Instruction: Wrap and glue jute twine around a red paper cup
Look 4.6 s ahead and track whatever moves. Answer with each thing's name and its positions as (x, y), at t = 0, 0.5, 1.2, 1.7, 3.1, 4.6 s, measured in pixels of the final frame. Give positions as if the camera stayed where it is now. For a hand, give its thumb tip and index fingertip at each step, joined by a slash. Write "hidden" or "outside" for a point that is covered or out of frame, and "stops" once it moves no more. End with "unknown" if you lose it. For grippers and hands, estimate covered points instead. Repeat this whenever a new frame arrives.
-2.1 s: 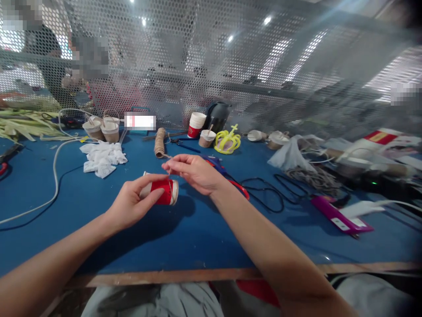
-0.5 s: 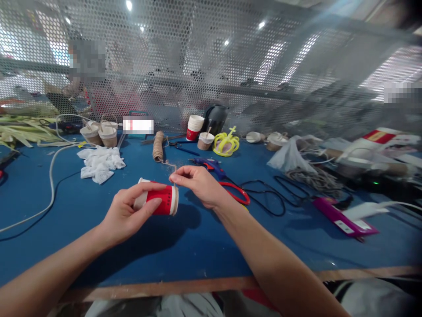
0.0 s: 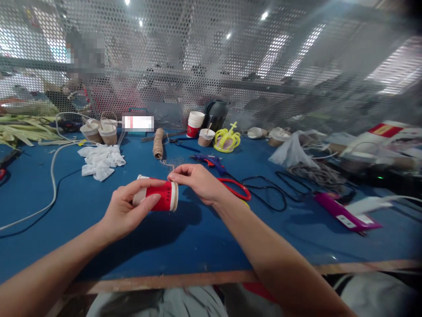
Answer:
red paper cup: (159, 195) (151, 186) (156, 183) (159, 188) (156, 188) (150, 178)
blue hot glue gun: (213, 162) (213, 162) (213, 162) (213, 162) (213, 162) (195, 158)
jute twine strand: (173, 176) (167, 171) (172, 174) (164, 169) (152, 167) (153, 163)
left hand: (157, 195)/(162, 187) (151, 174)/(153, 170) (152, 177)/(154, 162) (160, 187)/(165, 176) (155, 180)/(161, 179) (149, 170)/(154, 172)
right hand: (168, 177)/(170, 179) (174, 169)/(175, 176) (175, 188)/(177, 192) (181, 170)/(170, 175) (195, 156)/(192, 168) (190, 172)/(188, 175)

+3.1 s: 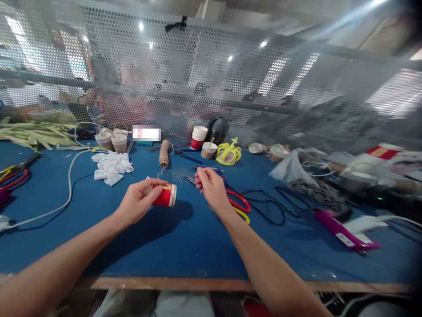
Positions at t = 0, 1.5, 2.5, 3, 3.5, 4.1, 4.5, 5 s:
red paper cup: (163, 195) (157, 185) (156, 188) stops
blue hot glue gun: (215, 171) (200, 171) (192, 185) (192, 187) (191, 186) (191, 186) (191, 184) (190, 182)
left hand: (162, 187)/(167, 187) (157, 178)/(160, 180) stops
right hand: (199, 168)/(195, 178) (193, 182)/(191, 185) (187, 193)/(188, 195) (188, 193)/(188, 196) (188, 193)/(189, 196) (188, 192)/(189, 197) (189, 190)/(187, 193) (188, 188)/(186, 191)

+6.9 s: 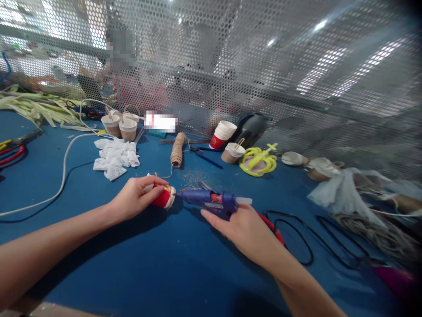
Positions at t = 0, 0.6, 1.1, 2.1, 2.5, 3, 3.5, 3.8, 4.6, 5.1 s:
red paper cup: (162, 195) (162, 196) (162, 196) (162, 196) (162, 196) (162, 196) (163, 192) (164, 190) (169, 210) (166, 217)
blue hot glue gun: (211, 200) (209, 193) (208, 193) (205, 190) (209, 195) (210, 194) (217, 180) (234, 168) (241, 192) (241, 192)
jute twine strand: (168, 176) (168, 177) (168, 176) (168, 177) (168, 177) (168, 176) (165, 171) (165, 170) (178, 192) (189, 193)
left hand: (163, 187)/(167, 188) (162, 188)/(168, 188) (163, 188)/(167, 189) (164, 188)/(168, 188) (163, 187)/(167, 188) (164, 187)/(167, 188) (162, 188)/(168, 186) (161, 188)/(167, 185) (166, 214)/(176, 206) (169, 205)/(173, 200)
right hand: (204, 208)/(200, 208) (203, 204)/(209, 218) (203, 202)/(207, 215) (200, 201)/(203, 210) (203, 207)/(206, 216) (204, 206)/(206, 215) (210, 191)/(220, 200) (231, 172)/(234, 182) (174, 181)/(170, 184) (186, 177)/(184, 180)

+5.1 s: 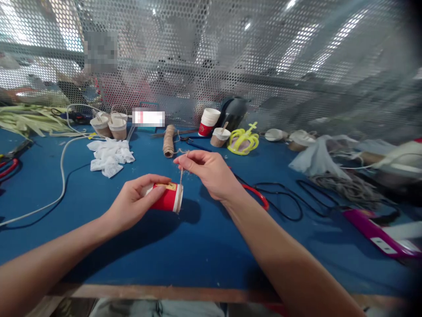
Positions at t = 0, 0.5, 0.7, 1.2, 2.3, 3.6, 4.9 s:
red paper cup: (166, 196) (165, 195) (164, 193) (163, 193) (156, 188) (161, 189) (165, 196)
jute twine strand: (181, 173) (180, 174) (179, 174) (178, 176) (176, 174) (175, 182) (171, 179)
left hand: (166, 185)/(170, 182) (162, 189)/(168, 184) (161, 189)/(167, 184) (159, 192)/(167, 185) (158, 175)/(160, 174) (158, 188)/(164, 181) (166, 192)/(173, 180)
right hand: (177, 159)/(176, 163) (174, 163)/(174, 167) (173, 164)/(174, 170) (172, 167)/(173, 173) (179, 172)/(180, 180) (177, 193)/(175, 195) (185, 180)/(174, 177)

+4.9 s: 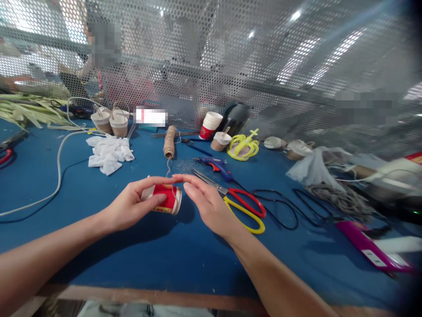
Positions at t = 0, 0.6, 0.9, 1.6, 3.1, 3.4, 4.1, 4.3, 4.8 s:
blue hot glue gun: (217, 166) (217, 166) (215, 164) (210, 177) (207, 191) stops
jute twine strand: (171, 180) (164, 174) (161, 172) stops
left hand: (166, 194)/(173, 182) (165, 194)/(170, 192) (163, 187)/(166, 187) (163, 185)/(163, 185) (162, 184)/(164, 185) (161, 183)/(163, 184) (161, 186)/(164, 185) stops
right hand: (186, 183)/(174, 179) (212, 161)/(205, 159) (219, 171)/(220, 167) (201, 191)/(200, 192) (203, 199)/(208, 209) (204, 199)/(207, 208) (203, 195)/(206, 205) (203, 197)/(206, 205) (205, 199)/(205, 207)

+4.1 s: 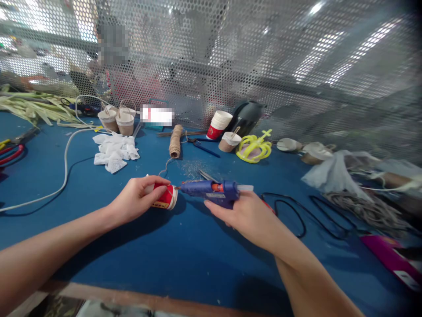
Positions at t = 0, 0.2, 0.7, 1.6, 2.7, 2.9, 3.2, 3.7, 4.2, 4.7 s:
blue hot glue gun: (213, 191) (215, 192) (217, 193) (216, 192) (213, 189) (213, 189) (214, 191) (217, 193) (218, 198) (216, 192)
right hand: (210, 198)/(213, 209) (210, 200)/(213, 209) (212, 203)/(212, 211) (211, 203)/(215, 211) (207, 199)/(218, 213) (207, 199)/(217, 214) (209, 201)/(221, 218) (211, 205)/(221, 220) (213, 211)/(220, 222) (210, 203)/(220, 217)

